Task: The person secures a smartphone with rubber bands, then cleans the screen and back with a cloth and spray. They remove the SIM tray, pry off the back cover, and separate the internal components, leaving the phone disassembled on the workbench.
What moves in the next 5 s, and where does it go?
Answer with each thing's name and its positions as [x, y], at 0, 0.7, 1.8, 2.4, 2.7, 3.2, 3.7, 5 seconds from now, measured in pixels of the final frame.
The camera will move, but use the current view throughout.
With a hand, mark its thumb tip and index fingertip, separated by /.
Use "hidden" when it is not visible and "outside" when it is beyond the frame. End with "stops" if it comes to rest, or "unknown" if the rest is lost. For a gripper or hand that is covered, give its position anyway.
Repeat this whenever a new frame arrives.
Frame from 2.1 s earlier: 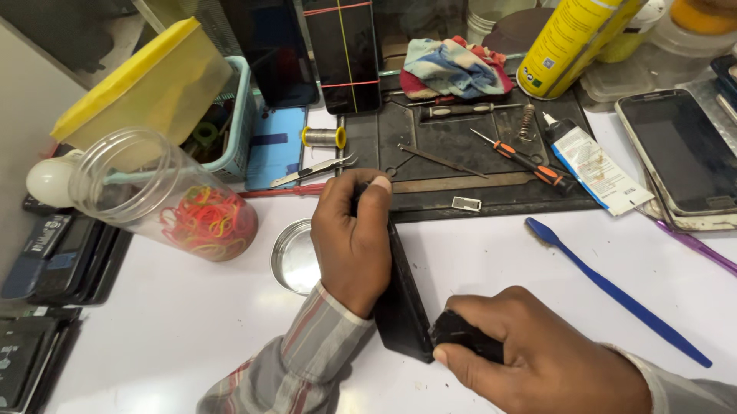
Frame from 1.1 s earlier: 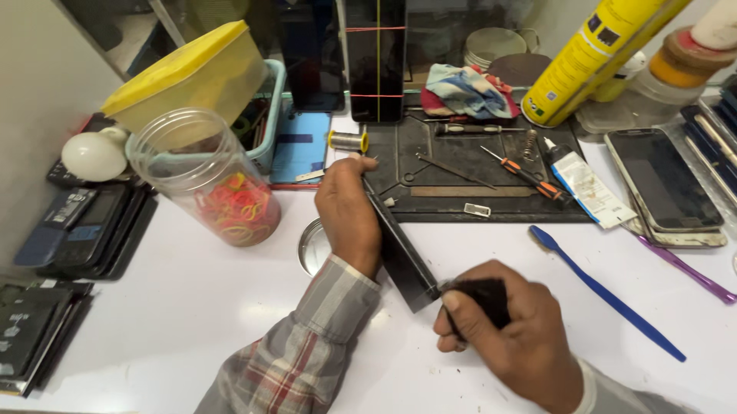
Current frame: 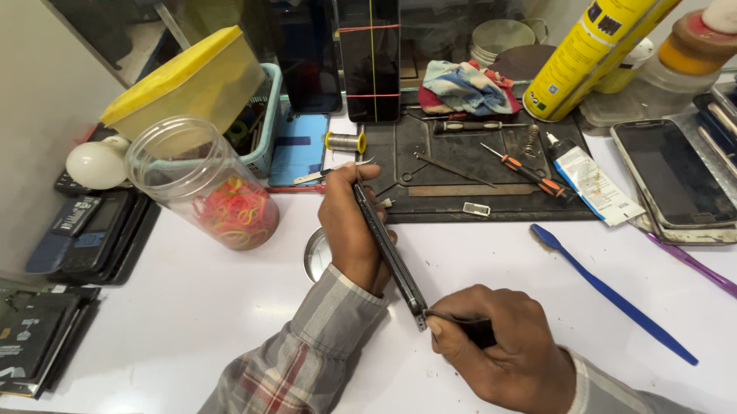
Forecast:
smartphone body: [388, 253] [410, 244] [415, 228] [412, 230] [412, 224] [410, 211] [417, 217] [472, 263]
black phone back cover: [388, 253] [411, 244] [417, 231] [415, 232] [415, 229] [412, 214] [417, 217] [434, 248]
black pry card: [466, 329] [483, 318] [478, 287] [465, 293] [463, 294] [477, 288] [491, 327] [502, 317]
left hand: [346, 167]/[375, 173] [395, 168]/[398, 180] [420, 187]/[398, 176] [422, 193]/[380, 178] [427, 200]/[383, 179] [424, 188]/[388, 159] [422, 181]/[397, 156] [447, 222]/[454, 185]
right hand: [435, 326]/[441, 319] [447, 309]/[463, 295] [443, 284]/[449, 282] [435, 292]/[440, 288] [433, 300]/[440, 304] [436, 293]/[447, 292] [485, 348]/[489, 331] [516, 190]/[464, 178]

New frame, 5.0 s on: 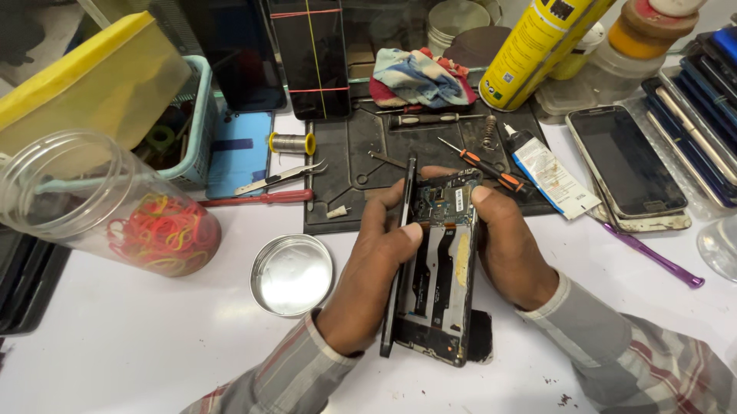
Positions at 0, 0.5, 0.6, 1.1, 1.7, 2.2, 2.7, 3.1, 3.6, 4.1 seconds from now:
black phone back cover: [398, 255] [393, 248] [392, 248] [395, 256] [396, 259] [403, 255] [396, 261] [401, 267] [445, 229] [446, 218]
left hand: [410, 228]/[415, 185] [398, 215]/[417, 187] [398, 215]/[417, 186] [409, 238]/[416, 189] [410, 247]/[420, 185] [409, 231]/[428, 182] [394, 244]/[426, 189] [416, 271]/[431, 186] [460, 293]/[399, 163] [462, 277]/[393, 146]
right hand: [479, 188]/[425, 175] [477, 183]/[429, 174] [476, 183]/[429, 175] [465, 188]/[425, 178] [480, 194]/[441, 175] [501, 186]/[455, 170] [491, 205]/[457, 173] [482, 210]/[455, 178] [502, 213]/[462, 177] [503, 207]/[461, 205]

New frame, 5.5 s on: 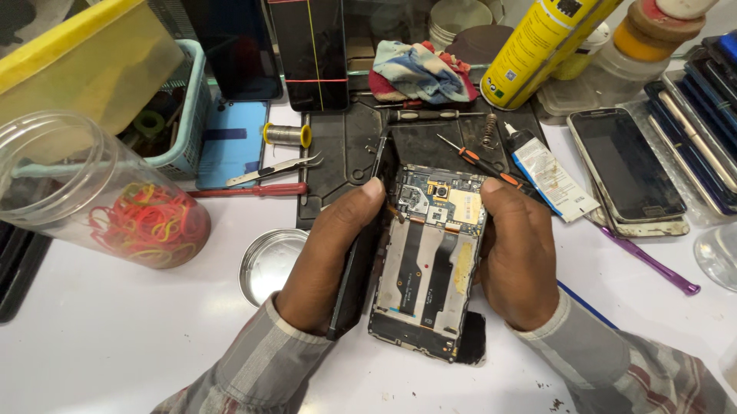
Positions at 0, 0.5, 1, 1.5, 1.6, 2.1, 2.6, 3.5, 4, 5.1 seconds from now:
smartphone body: [431, 262] [436, 261] [445, 263] [451, 261] [454, 259] [472, 220] [460, 211] [448, 211] [434, 238] [452, 278]
black phone back cover: [364, 236] [363, 234] [362, 233] [364, 231] [357, 224] [321, 183] [310, 127] [316, 122] stops
left hand: [369, 184]/[422, 196] [363, 184]/[418, 199] [344, 181]/[400, 198] [333, 176]/[410, 197] [325, 167]/[408, 191] [272, 149]/[299, 156] [295, 122]/[304, 125] [270, 136]/[273, 144] [377, 193]/[383, 199] [421, 255]/[435, 224]
right hand: [496, 185]/[446, 187] [502, 185]/[457, 189] [514, 183]/[465, 184] [517, 183]/[448, 192] [519, 189]/[455, 188] [544, 154]/[505, 176] [530, 144]/[501, 166] [503, 153]/[485, 173] [490, 156]/[462, 178] [515, 195]/[463, 186]

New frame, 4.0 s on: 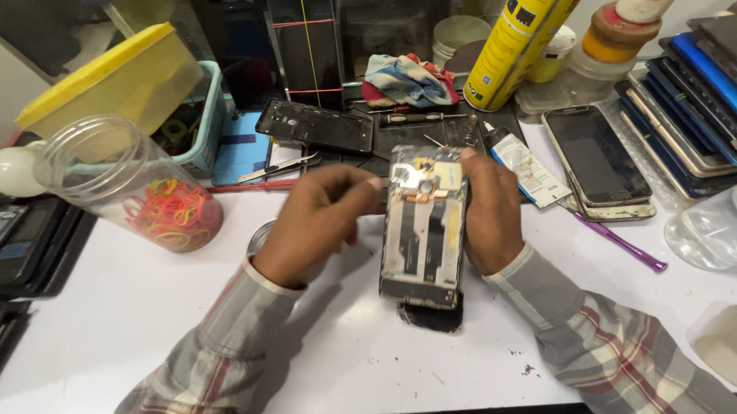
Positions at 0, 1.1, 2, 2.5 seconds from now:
smartphone body: [424, 228] [437, 261] [388, 216] [393, 243]
black pry card: [432, 313] hidden [450, 288] [477, 273]
left hand: [370, 186]/[377, 193] [406, 238]/[421, 212] [370, 209]/[384, 163] [379, 235]/[402, 195]
right hand: [472, 151]/[448, 172] [495, 184]/[449, 179] [479, 310]/[473, 281] [505, 269]/[512, 240]

